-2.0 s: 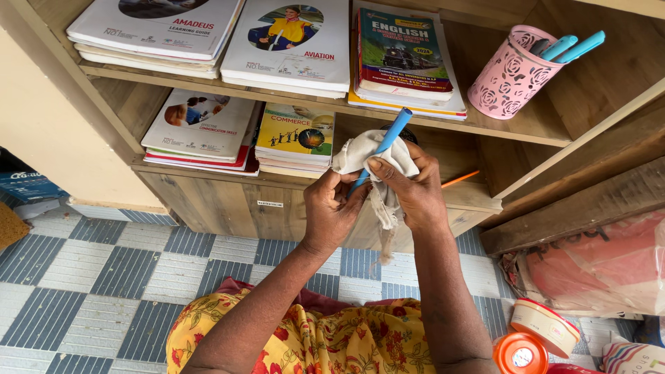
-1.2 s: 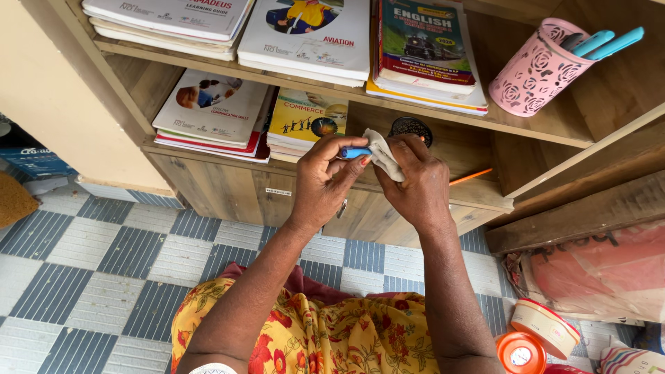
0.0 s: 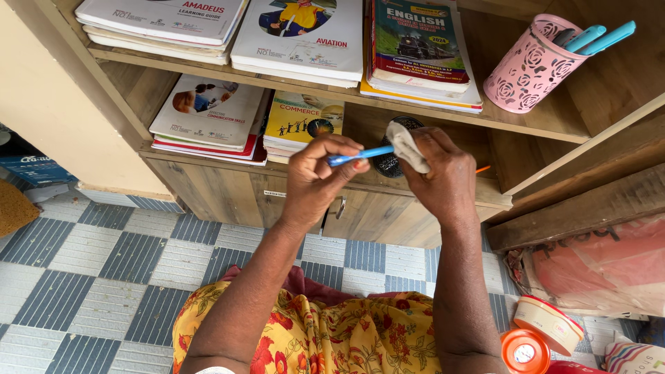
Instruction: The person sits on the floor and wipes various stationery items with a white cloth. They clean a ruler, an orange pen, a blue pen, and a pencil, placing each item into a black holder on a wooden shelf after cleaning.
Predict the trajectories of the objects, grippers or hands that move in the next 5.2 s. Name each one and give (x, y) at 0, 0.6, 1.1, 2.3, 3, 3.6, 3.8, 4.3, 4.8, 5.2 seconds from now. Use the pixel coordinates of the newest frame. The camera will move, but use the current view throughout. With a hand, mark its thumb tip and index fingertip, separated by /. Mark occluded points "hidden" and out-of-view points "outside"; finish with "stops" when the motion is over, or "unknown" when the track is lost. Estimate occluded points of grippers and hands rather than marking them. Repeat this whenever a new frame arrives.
blue pen: (372, 153) (367, 151) (360, 153) (353, 151) (359, 154) (366, 160) (362, 157) (355, 138) (366, 147) (367, 148)
left hand: (360, 161)/(357, 156) (353, 161)/(348, 155) (342, 159)/(346, 150) (343, 156)/(341, 142) (350, 161)/(346, 154) (355, 165)/(353, 160) (352, 162)/(349, 157) (339, 146)/(336, 140) (355, 157)/(352, 150) (354, 159)/(353, 152)
right hand: (399, 157)/(405, 138) (401, 155)/(408, 140) (395, 162)/(400, 144) (402, 161)/(408, 142) (395, 165)/(397, 148) (390, 168)/(393, 149) (396, 164)/(400, 151) (399, 147)/(416, 114) (388, 146)/(391, 135) (397, 145)/(401, 134)

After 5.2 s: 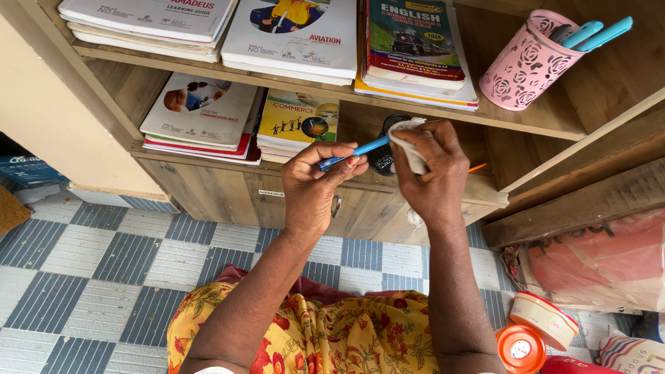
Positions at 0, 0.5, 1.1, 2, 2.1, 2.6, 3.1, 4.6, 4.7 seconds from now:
white cloth: (409, 148) (426, 149) (418, 151) (416, 154) (416, 154) (416, 153) (421, 152) (419, 160) (415, 162)
left hand: (352, 160)/(351, 153) (356, 163)/(354, 154) (354, 163)/(352, 154) (354, 164)/(353, 154) (354, 163)/(352, 153) (353, 162)/(351, 154) (353, 163)/(353, 154) (334, 149)/(331, 137) (334, 149)/(331, 137)

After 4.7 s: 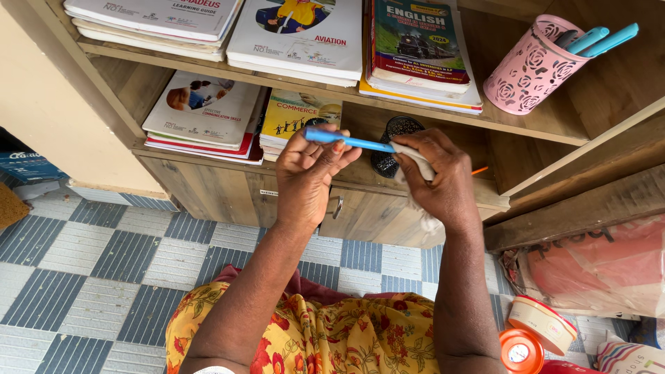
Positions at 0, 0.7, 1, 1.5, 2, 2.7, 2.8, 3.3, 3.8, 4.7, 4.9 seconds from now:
blue pen: (357, 143) (353, 125) (385, 151) (383, 157) (380, 154) (378, 152) (376, 153) (397, 161) (441, 159) (439, 131) (430, 134)
white cloth: (418, 163) (427, 155) (429, 153) (425, 156) (411, 169) (415, 169) (429, 177) (440, 193) (491, 188) (468, 152) (456, 151)
left hand: (339, 149)/(335, 137) (355, 156)/(361, 136) (382, 173)/(387, 149) (378, 174)/(385, 149) (369, 174)/(379, 149) (366, 168)/(374, 148) (366, 169)/(372, 147) (388, 178)/(395, 156) (437, 167)/(448, 153) (432, 141)/(444, 127) (428, 144)/(437, 132)
right hand: (395, 155)/(396, 141) (417, 140)/(421, 125) (414, 140)/(421, 123) (411, 140)/(416, 126) (392, 159)/(392, 143) (400, 151)/(402, 147) (420, 137)/(423, 146) (421, 155)/(430, 130) (473, 158)/(491, 133) (450, 135)/(459, 115) (441, 137)/(448, 116)

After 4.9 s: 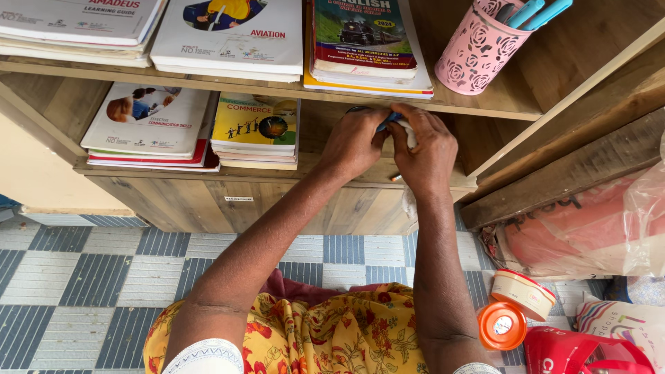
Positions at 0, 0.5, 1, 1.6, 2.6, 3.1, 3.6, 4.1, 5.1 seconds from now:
blue pen: (388, 122) (377, 122) (369, 127) (361, 132) (361, 132) (361, 132) (361, 132) (361, 132) hidden
white cloth: (408, 139) (403, 196) (433, 201) (463, 184) (411, 213) (409, 213) (413, 212) (421, 193) (396, 128)
orange paintbrush: (397, 178) (397, 178) (397, 178) (434, 159) (433, 150) (420, 151) (413, 158) (423, 165) (283, 131)
left hand: (383, 133)/(391, 120) (378, 134)/(375, 128) (386, 145)/(384, 127) (405, 173)/(404, 167) (403, 168)/(403, 159) (401, 177)/(399, 168) (398, 181)/(398, 165) (396, 186)/(400, 179) (346, 160)/(359, 133)
right hand: (392, 126)/(395, 103) (388, 129)/(383, 107) (420, 128)/(420, 119) (470, 133)/(481, 121) (418, 154)/(422, 152) (412, 159)/(416, 156) (408, 164)/(411, 163) (408, 151)/(408, 147) (396, 123)/(395, 100)

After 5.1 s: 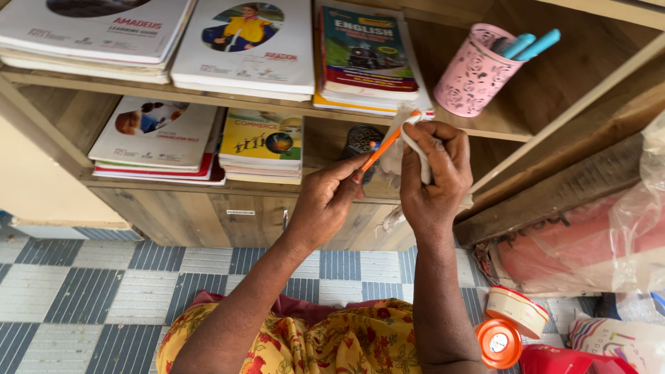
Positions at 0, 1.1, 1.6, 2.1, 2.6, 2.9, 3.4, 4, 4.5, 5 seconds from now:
white cloth: (407, 151) (352, 150) (398, 146) (383, 153) (378, 158) (359, 158) (378, 143) (342, 152) (351, 154) (400, 159)
orange paintbrush: (380, 151) (336, 143) (352, 155) (353, 149) (351, 150) (349, 147) (364, 155) (348, 131) (352, 152) (377, 168)
left hand: (360, 179)/(371, 155) (325, 163)/(331, 147) (335, 170)/(337, 159) (334, 163)/(335, 156) (332, 162)/(335, 156) (336, 164)/(339, 152) (351, 176)/(358, 168) (334, 165)/(340, 158) (343, 169)/(344, 161) (362, 184)/(362, 177)
right hand: (407, 146)/(408, 127) (351, 154)/(343, 140) (404, 136)/(404, 126) (380, 147)/(373, 134) (374, 148)/(368, 135) (358, 159)/(350, 143) (380, 144)/(384, 131) (357, 163)/(348, 147) (362, 160)/(359, 143) (430, 142)/(428, 125)

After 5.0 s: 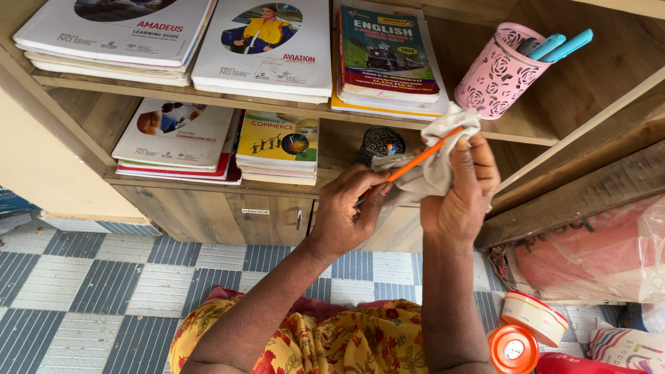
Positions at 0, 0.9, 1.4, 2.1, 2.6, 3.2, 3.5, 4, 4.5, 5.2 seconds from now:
white cloth: (428, 161) (405, 167) (406, 165) (412, 170) (382, 169) (397, 170) (374, 171) (362, 163) (385, 157) (439, 178)
orange paintbrush: (403, 170) (390, 163) (409, 149) (439, 136) (426, 128) (450, 119) (430, 99) (324, 137) (311, 135) (346, 152)
left hand: (387, 186)/(387, 179) (376, 177)/(373, 174) (374, 176)/(375, 165) (372, 178)/(378, 167) (363, 176)/(362, 168) (367, 173)/(370, 166) (361, 169)/(359, 164) (319, 140)/(322, 124) (291, 130)/(290, 122) (332, 152)/(328, 143)
right hand: (461, 145)/(460, 126) (428, 149)/(425, 132) (431, 147)/(426, 134) (441, 146)/(438, 132) (391, 159)/(390, 148) (415, 149)/(411, 138) (384, 159)/(380, 145) (359, 166)/(358, 146) (389, 157)/(388, 142) (368, 167)/(367, 146)

